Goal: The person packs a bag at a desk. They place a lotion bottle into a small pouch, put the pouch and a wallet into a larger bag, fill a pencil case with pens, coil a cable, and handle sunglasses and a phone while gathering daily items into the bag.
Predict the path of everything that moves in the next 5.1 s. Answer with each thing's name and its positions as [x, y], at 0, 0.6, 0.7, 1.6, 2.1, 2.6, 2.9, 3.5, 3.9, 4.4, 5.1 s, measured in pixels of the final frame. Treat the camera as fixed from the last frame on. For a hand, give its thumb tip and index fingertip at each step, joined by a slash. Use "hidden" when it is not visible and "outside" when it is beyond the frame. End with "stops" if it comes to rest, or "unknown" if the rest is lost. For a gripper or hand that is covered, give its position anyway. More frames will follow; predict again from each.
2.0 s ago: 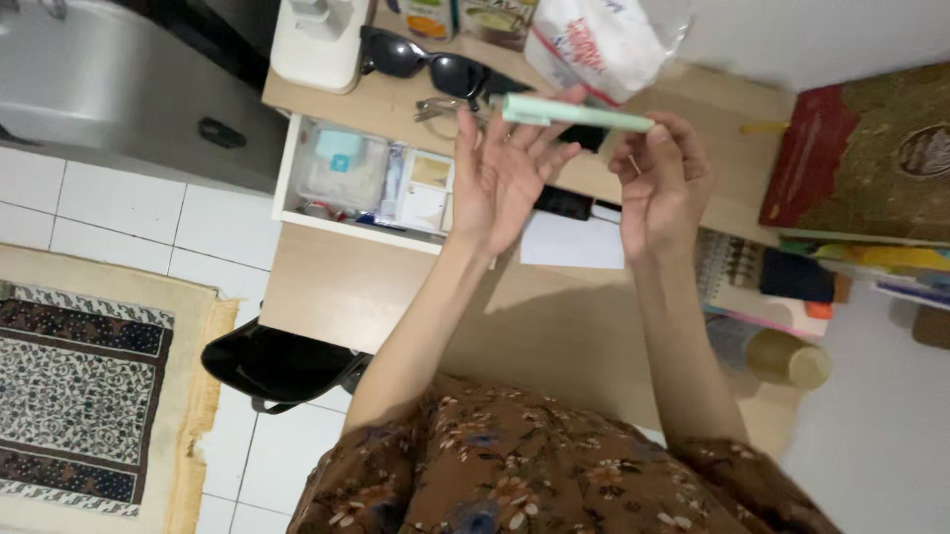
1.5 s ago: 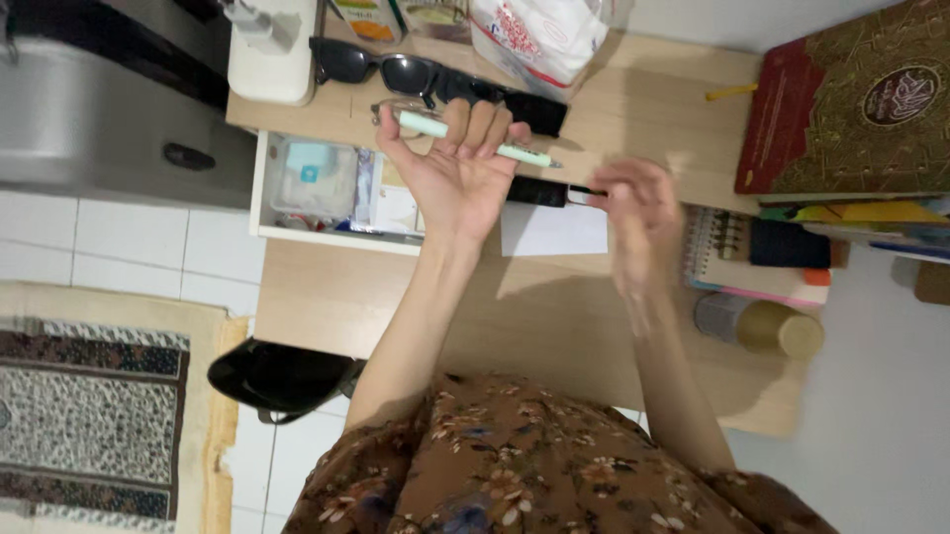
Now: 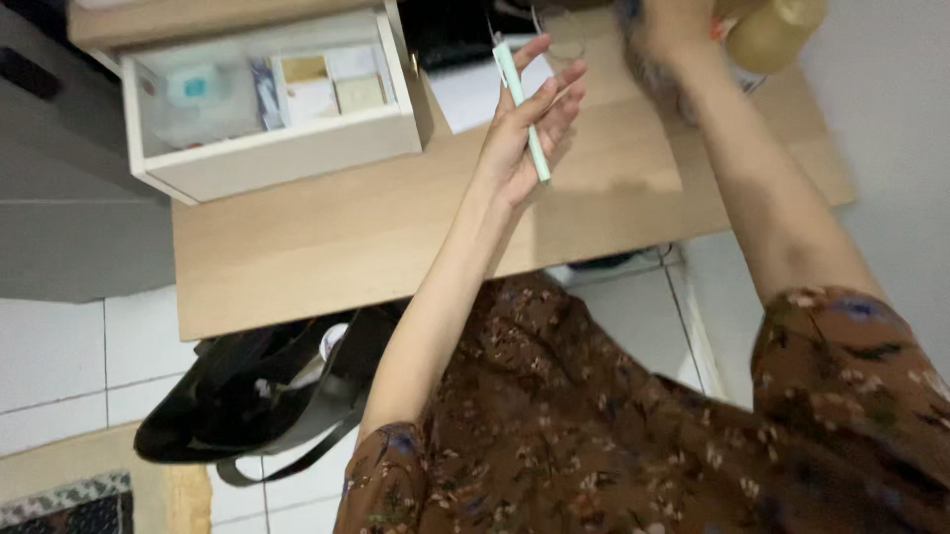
mint green pen: [522, 111] [512, 134] [503, 133] [509, 258] [525, 216] [486, 224] [458, 229] [372, 231] [421, 204] [507, 84] [551, 98]
navy mesh pencil case with orange zipper: [681, 14] [549, 72] [547, 71] [514, 209] [519, 210] [584, 214] [557, 218] [487, 201] [530, 186] [494, 194] [487, 199]
left hand: [549, 86]/[543, 45] [523, 91]/[509, 68] [528, 103]/[510, 74] [543, 266]/[523, 229] [559, 227]/[543, 212] unknown
right hand: [632, 43]/[640, 8] [543, 150]/[544, 139] [527, 163]/[536, 155] [572, 231]/[589, 195] [609, 212]/[631, 187] [617, 130]/[629, 125] [528, 180]/[528, 171] [592, 134]/[578, 131] [425, 229]/[433, 190] [598, 66]/[592, 61] [610, 91]/[643, 51]

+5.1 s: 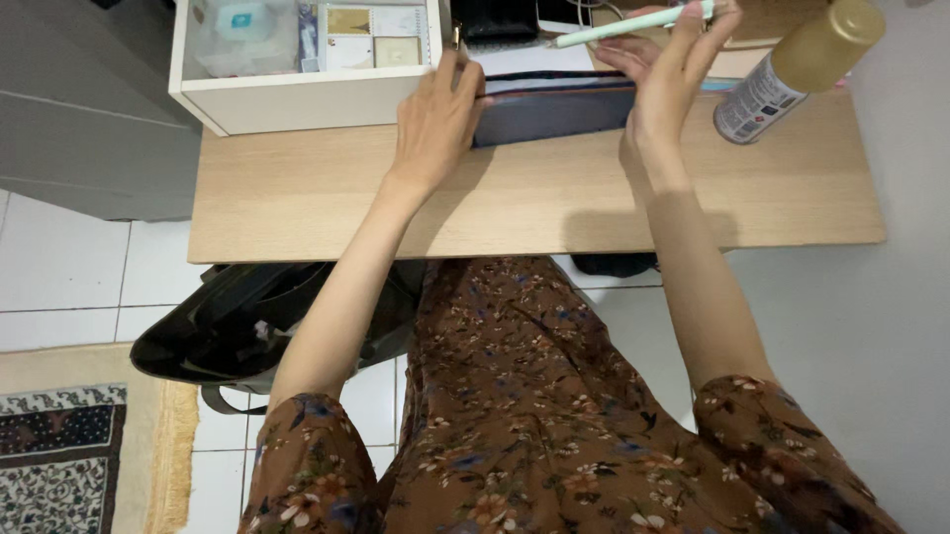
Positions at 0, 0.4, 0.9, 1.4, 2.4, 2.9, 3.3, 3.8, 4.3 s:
mint green pen: [635, 24] [604, 21] hidden hidden [551, 152] [559, 172] [560, 173] [581, 212] [588, 206]
navy mesh pencil case with orange zipper: [555, 110] [554, 95] [560, 114] [542, 107] [567, 121] [561, 137] [561, 137] [593, 180] [603, 168]
clear pack of colored gel pens: hidden hidden hidden hidden [511, 41] [530, 55] [525, 59] [552, 65] [614, 32]
black zip wallet: [496, 19] [496, 19] [496, 19] outside outside stops
left hand: [482, 95]/[478, 81] [491, 115]/[510, 111] [487, 127]/[511, 110] [474, 138]/[499, 118] [486, 145]/[511, 95] [479, 136]/[495, 106] [470, 139]/[498, 95] [541, 126]/[552, 90] [559, 106]/[596, 38]
right hand: [698, 16]/outside [664, 1]/outside [558, 111]/[540, 97] [513, 52]/[462, 7] [517, 79]/[517, 19] [512, 64]/outside [515, 30]/[530, 17] [591, 9]/[598, 7] outside

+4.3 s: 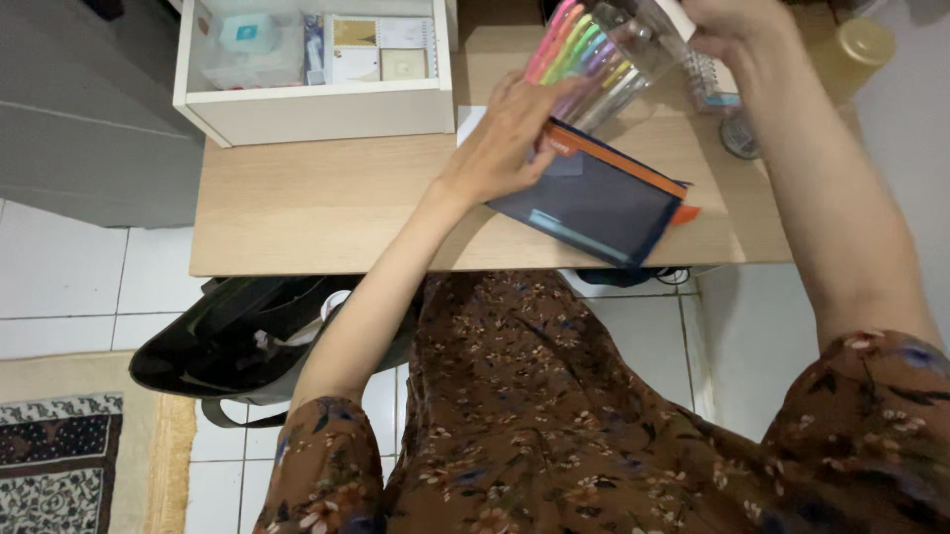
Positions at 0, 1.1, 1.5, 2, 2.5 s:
mint green pen: [576, 237] [561, 210] stops
navy mesh pencil case with orange zipper: [591, 197] [544, 171] stops
clear pack of colored gel pens: [597, 62] [557, 83] [558, 83] [546, 83] [556, 77]
left hand: [544, 138]/[577, 75] [540, 64]/[511, 95] [530, 89]/[525, 71] [535, 88]/[523, 78] [544, 87]/[523, 69]
right hand: outside/[648, 6] outside/[638, 10] [593, 74]/[598, 48] unknown

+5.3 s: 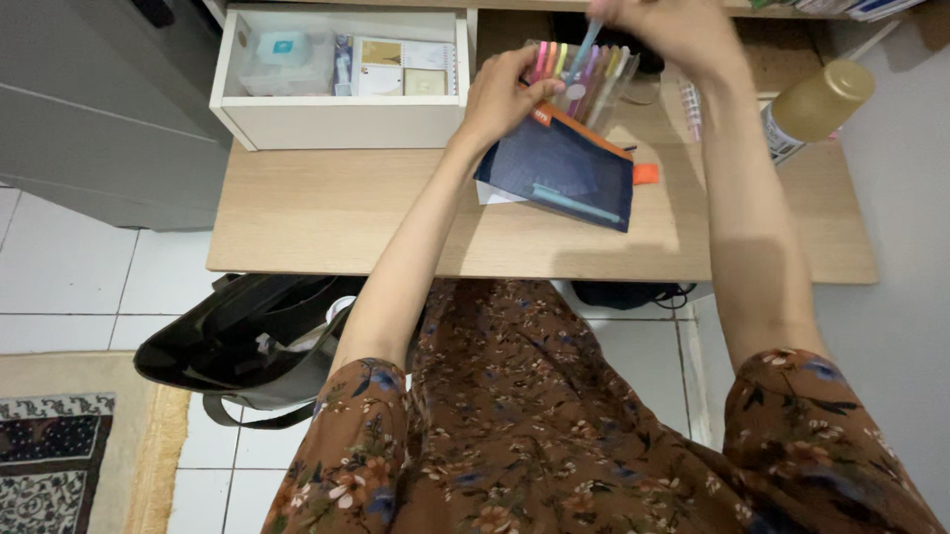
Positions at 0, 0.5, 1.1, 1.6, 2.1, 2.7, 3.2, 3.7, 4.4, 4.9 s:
mint green pen: [576, 206] [576, 206] [576, 206] [576, 206] [576, 206] [576, 206] [576, 206] [576, 206] [535, 202] [578, 194]
navy mesh pencil case with orange zipper: [560, 171] [560, 171] [560, 171] [560, 171] [560, 171] [560, 171] [560, 171] [560, 171] [532, 168] [583, 167]
clear pack of colored gel pens: [582, 82] [608, 66] [580, 74] [557, 83] [568, 75] [571, 62] [561, 65] [566, 68] [496, 64] [525, 38]
bunch of loose gel pens: hidden [667, 19] outside [561, 13] [710, 25] [648, 64] [615, 106] [630, 146] [568, 103] [621, 65]
left hand: [568, 86]/[545, 71] [571, 83]/[554, 65] [569, 89]/[545, 73] [564, 94]/[548, 72] [560, 94]/[541, 77] [553, 92]/[535, 74] [531, 99]/[534, 79] [537, 103]/[533, 72] [497, 156]/[479, 146] [527, 163]/[513, 145]

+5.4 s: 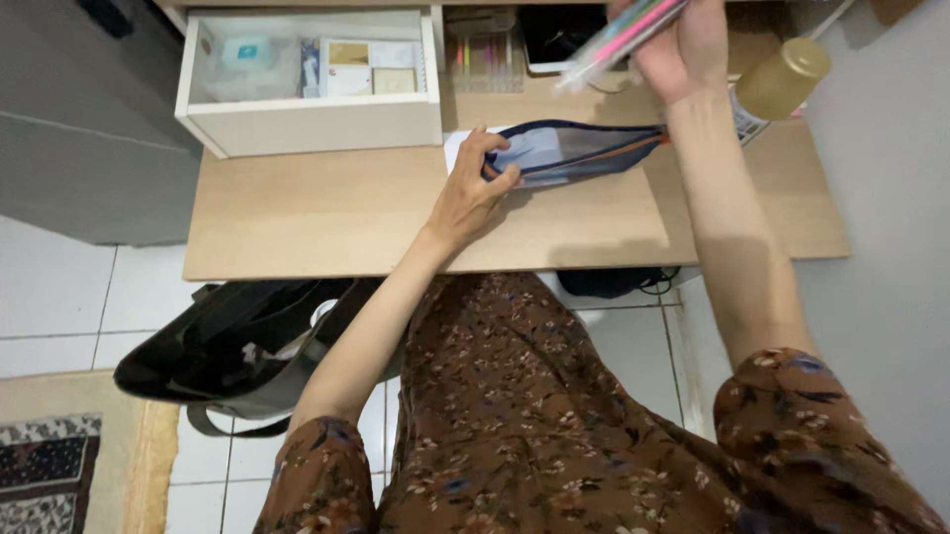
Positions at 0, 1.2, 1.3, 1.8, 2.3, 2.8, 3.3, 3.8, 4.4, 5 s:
navy mesh pencil case with orange zipper: [572, 153] [551, 160] [550, 164] [548, 162] [488, 170] [524, 174] [439, 204] [397, 215] [391, 246] [404, 288]
bunch of loose gel pens: hidden [535, 186] [528, 186] [531, 185] [516, 191] [501, 196] [422, 225] hidden hidden hidden
small white and gold spiral calendar: [370, 68] [370, 68] [370, 68] [370, 68] [370, 68] [370, 68] [333, 126] [232, 51] [281, 106] [333, 157]
left hand: [518, 180]/[515, 170] [494, 171]/[483, 161] [487, 172]/[473, 162] [490, 170]/[477, 155] [582, 169]/[573, 152] [492, 184]/[470, 177] [396, 212]/[385, 200] [351, 221]/[348, 216] [344, 259]/[329, 250] [361, 304]/[357, 299]

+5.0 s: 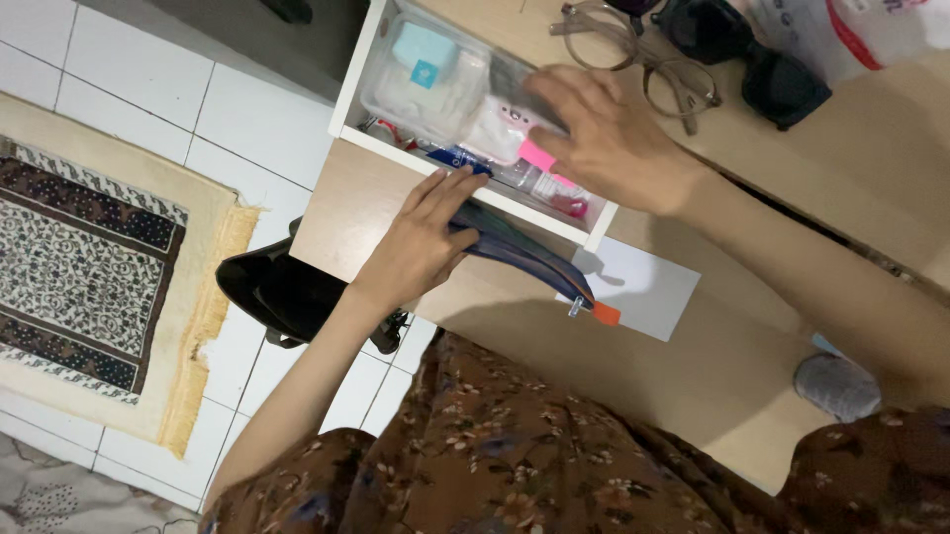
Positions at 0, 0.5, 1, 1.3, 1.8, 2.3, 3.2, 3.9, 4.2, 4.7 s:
navy mesh pencil case with orange zipper: [522, 252] [538, 279] [534, 274] [535, 278] [535, 264] [520, 166] [516, 117] [494, 76] [492, 71] [494, 105]
clear pack of colored gel pens: [871, 139] [871, 139] hidden hidden hidden hidden outside outside outside hidden
bunch of loose gel pens: hidden hidden hidden hidden hidden [479, 182] [503, 94] [480, 103] [484, 100] [482, 126]
white phone with black screen: [886, 88] [886, 88] [886, 88] [886, 88] [886, 88] [886, 88] [886, 88] outside outside hidden
small white and gold spiral calendar: [527, 92] [546, 148] [526, 138] [536, 144] [534, 104] [518, 44] outside outside outside outside
clear plastic box with blue latch: [426, 79] [426, 79] [426, 79] [426, 79] [414, 53] [383, 1] outside outside outside outside
left hand: [471, 251]/[467, 243] [481, 280]/[482, 268] [485, 270]/[490, 246] [497, 271]/[462, 199] [493, 254]/[479, 150] [467, 168]/[430, 47] [471, 122]/outside [471, 68]/[406, 23] [468, 67]/[403, 28] [464, 103]/[429, 10]
right hand: [555, 165]/[535, 136] [562, 224]/[515, 202] [555, 238]/[537, 197] [562, 218]/[538, 173] [541, 176]/[523, 125] outside [663, 21]/outside [701, 7]/outside [697, 27]/outside [590, 25]/[577, 3]

